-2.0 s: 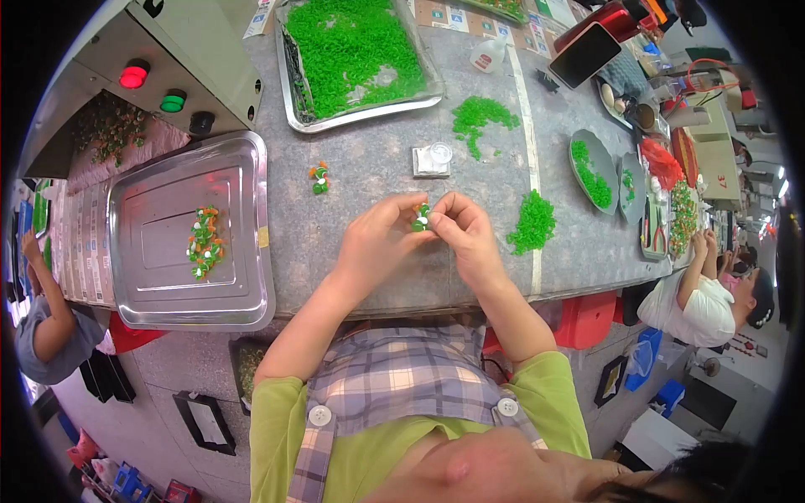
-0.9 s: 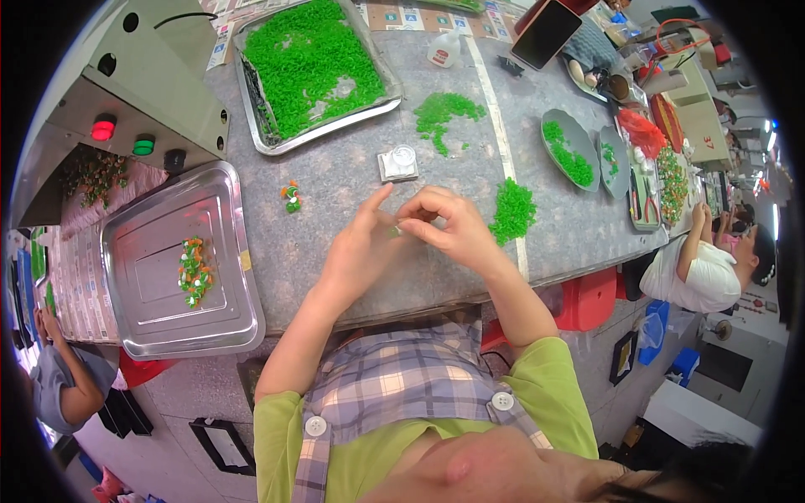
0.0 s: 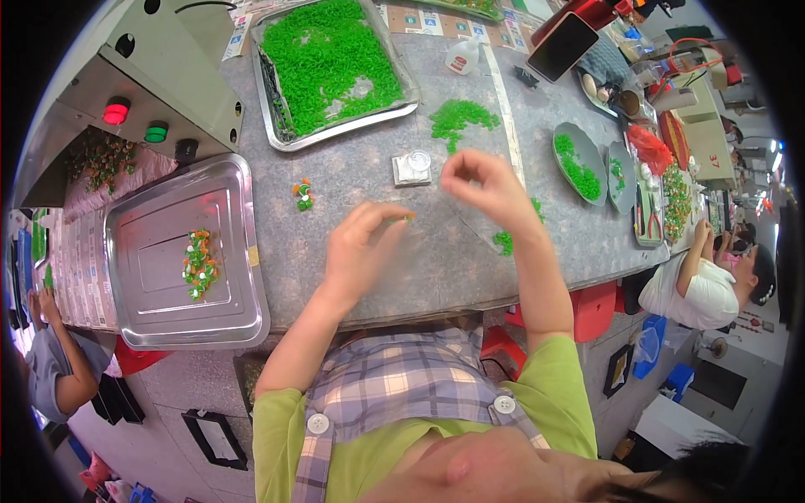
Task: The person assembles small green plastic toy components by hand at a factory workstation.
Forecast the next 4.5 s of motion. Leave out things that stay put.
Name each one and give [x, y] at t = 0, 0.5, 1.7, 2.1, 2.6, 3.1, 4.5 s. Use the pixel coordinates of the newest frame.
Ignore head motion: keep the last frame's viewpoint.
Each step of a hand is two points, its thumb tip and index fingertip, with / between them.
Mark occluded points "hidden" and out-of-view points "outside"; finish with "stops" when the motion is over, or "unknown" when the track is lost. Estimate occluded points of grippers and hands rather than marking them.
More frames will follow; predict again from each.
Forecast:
green toy dinosaur figure: [407, 218] [418, 231] [389, 201] [393, 202] [392, 206] [396, 208] [416, 229]
tiny green plastic part: hidden [422, 231] [430, 161] [429, 186] [403, 207] hidden hidden
left hand: [402, 226]/[399, 216] [407, 234]/[410, 226] [385, 211]/[386, 190] [391, 216]/[391, 189] [398, 222]/[392, 196] [401, 225]/[394, 198] [404, 234]/[405, 210]
right hand: [442, 184]/[447, 179] [427, 232]/[427, 230] [439, 160]/[440, 164] [435, 187]/[436, 187] [410, 209]/[412, 207] [411, 213]/[412, 210] [432, 219]/[424, 212]

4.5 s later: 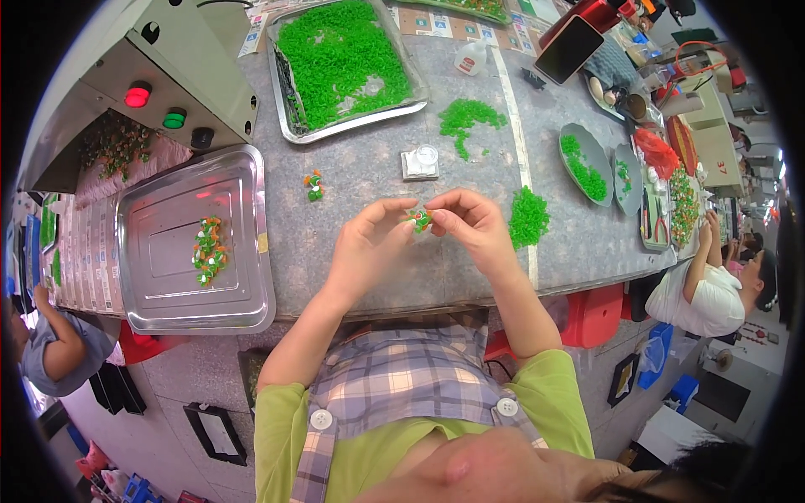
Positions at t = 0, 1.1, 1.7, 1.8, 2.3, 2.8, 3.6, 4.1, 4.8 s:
green toy dinosaur figure: [421, 220] hidden [223, 243] stops
green toy dinosaur figure: [313, 186] [313, 186] hidden hidden hidden [393, 189] [404, 192] [408, 201] [412, 208]
tiny green plastic part: hidden hidden [434, 217] [427, 217] [428, 216] [435, 155] [426, 189] hidden hidden
left hand: [411, 227]/[411, 204] [275, 198]/[272, 185] [394, 215]/[395, 203] [411, 222]/[413, 211] [417, 221]/[418, 215] [404, 203]/[406, 171] [409, 209]/[405, 176] [413, 220]/[409, 185] [415, 227]/[410, 191]
right hand: [438, 212]/[430, 205] [501, 232]/[507, 228] [448, 212]/[446, 205] [439, 216]/[438, 208] [436, 212]/[436, 210] [445, 155]/[452, 152] [436, 187]/[437, 185] [422, 201]/[425, 202] [424, 204]/[432, 208]

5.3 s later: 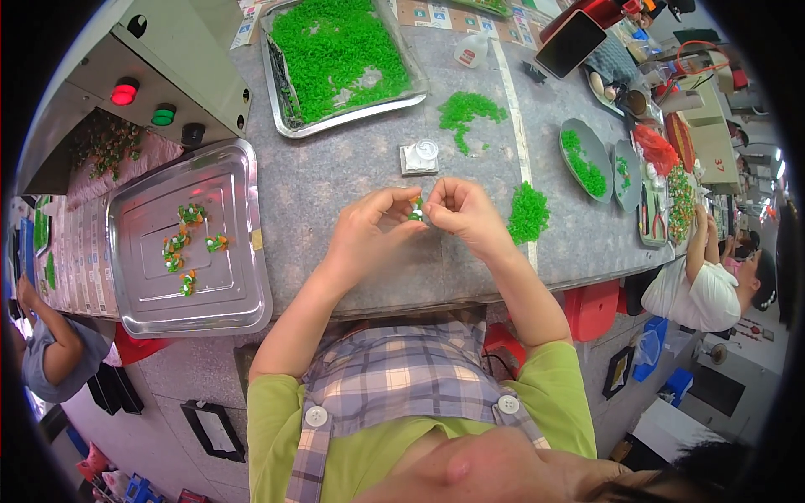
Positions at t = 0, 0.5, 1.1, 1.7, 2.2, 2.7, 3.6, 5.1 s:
green toy dinosaur figure: [416, 210] [426, 215] [411, 197] [412, 206] [418, 218] [403, 193] [396, 181] [407, 189]
tiny green plastic part: hidden hidden hidden [437, 202] [428, 219] [438, 173] [438, 155] hidden
left hand: [418, 223]/[415, 189] [419, 227]/[419, 184] [399, 192]/[405, 190] [414, 214]/[416, 201] [418, 221]/[419, 212] [407, 201]/[406, 182] [391, 187]/[392, 170] [408, 203]/[401, 181]
right hand: [424, 206]/[435, 207] [435, 194]/[426, 199] [479, 130]/[479, 124] [443, 204]/[447, 201] [435, 219]/[437, 219] [446, 174]/[445, 177] [447, 155]/[448, 160] [420, 197]/[422, 193]

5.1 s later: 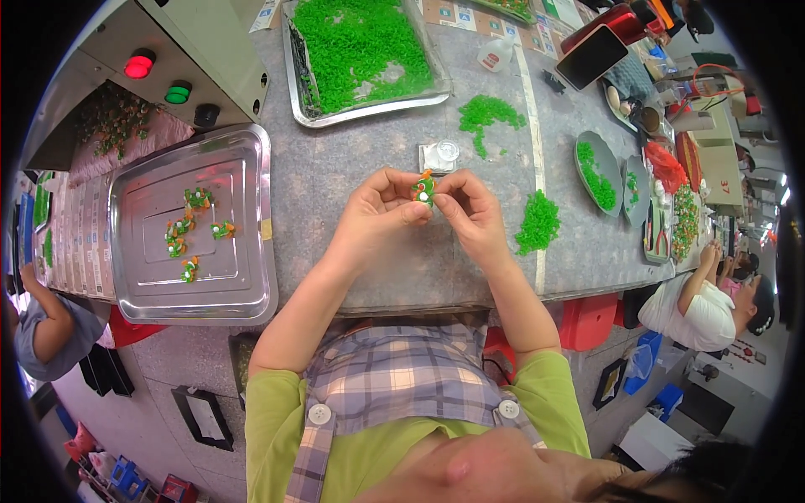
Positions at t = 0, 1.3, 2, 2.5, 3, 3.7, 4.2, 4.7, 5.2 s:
green toy dinosaur figure: [424, 189] [423, 189] [427, 192] [433, 201] [249, 188] [229, 195] [216, 200] stops
left hand: [425, 203]/[418, 180] [425, 208]/[420, 181] [426, 202]/[424, 180] [423, 201]/[427, 184] [244, 195]/[250, 184] [178, 65]/[168, 61] [190, 55]/[181, 53] [136, 103]/[131, 101] [284, 216]/[281, 223]
right hand: [437, 197]/[438, 193] [434, 195]/[438, 194] [442, 197]/[446, 202] [456, 192]/[448, 188] [438, 197]/[434, 197] [428, 208]/[429, 205] [419, 213]/[420, 210] [406, 217]/[408, 215] [451, 200]/[453, 194]

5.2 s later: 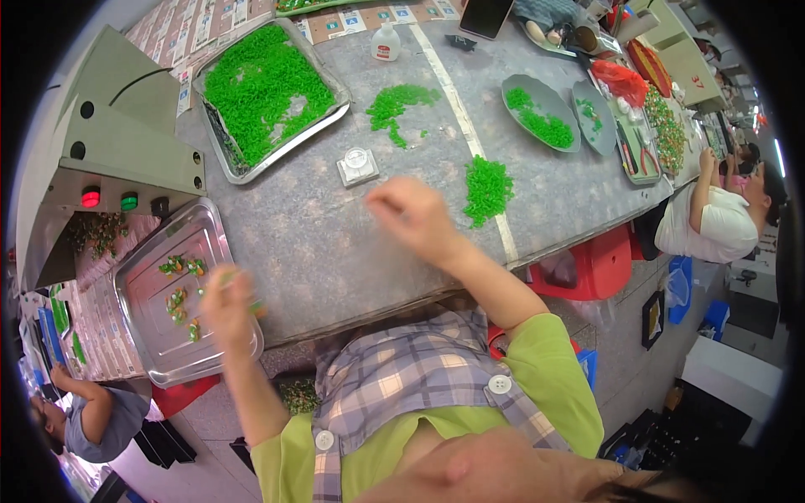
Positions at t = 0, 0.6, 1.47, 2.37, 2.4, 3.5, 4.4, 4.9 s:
handful of green toy figures: [237, 289] [314, 227] hidden [282, 239] stops
green toy dinosaur figure: hidden hidden [315, 214] [366, 226] [366, 226] [332, 202] [356, 208] [361, 212]
tiny green plastic part: hidden hidden [382, 198] [374, 214] [374, 214] [377, 156] [369, 206] hidden
left hand: [239, 269]/[243, 275] [329, 228]/[314, 206] [325, 224]/[317, 204] [368, 221]/[363, 216] [369, 223]/[364, 214] [346, 207]/[329, 169] [361, 222]/[355, 188] [368, 229]/[359, 192]
right hand: [381, 203]/[382, 196] [476, 160]/[483, 157] [396, 199]/[388, 192] [380, 212]/[380, 206] [380, 212]/[381, 207] [386, 157]/[390, 154] [377, 207]/[379, 204] [372, 213]/[374, 210]

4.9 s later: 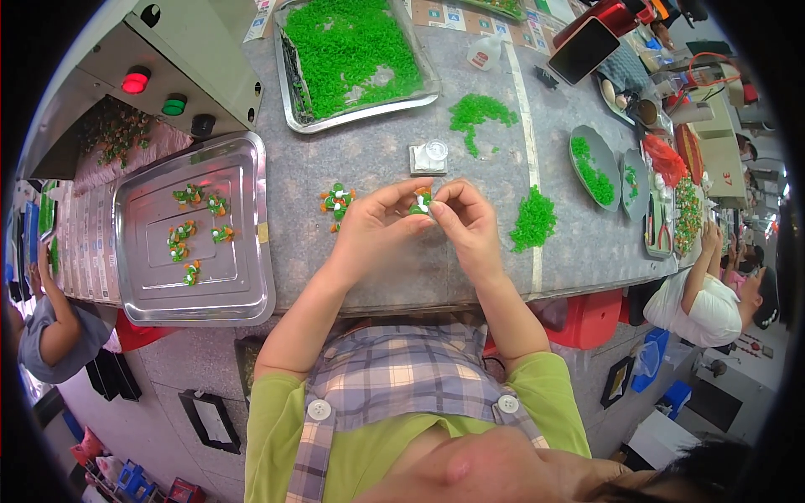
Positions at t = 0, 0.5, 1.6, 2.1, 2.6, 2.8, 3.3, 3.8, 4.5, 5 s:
green toy dinosaur figure: [421, 201] [422, 208] [429, 214] [419, 196] [417, 200] [417, 200] [424, 196] [413, 182] [415, 187] [414, 190]
tiny green plastic part: hidden hidden hidden hidden hidden [427, 198] [451, 176] [445, 152] [430, 192] hidden
left hand: [423, 220]/[423, 182] [426, 225]/[424, 185] [420, 214]/[432, 197] [408, 195]/[412, 187] [417, 208]/[419, 200] [426, 209]/[423, 196] [421, 207]/[424, 192] [403, 189]/[408, 169] [410, 199]/[410, 173] [417, 206]/[409, 181]
right hand: [434, 206]/[436, 204] [435, 206]/[437, 206] [450, 205]/[442, 199] [477, 132]/[480, 128] [471, 148]/[472, 146] [437, 193]/[438, 189] [452, 178]/[453, 179] [453, 152]/[454, 156] [439, 193]/[442, 187] [427, 200]/[431, 195]

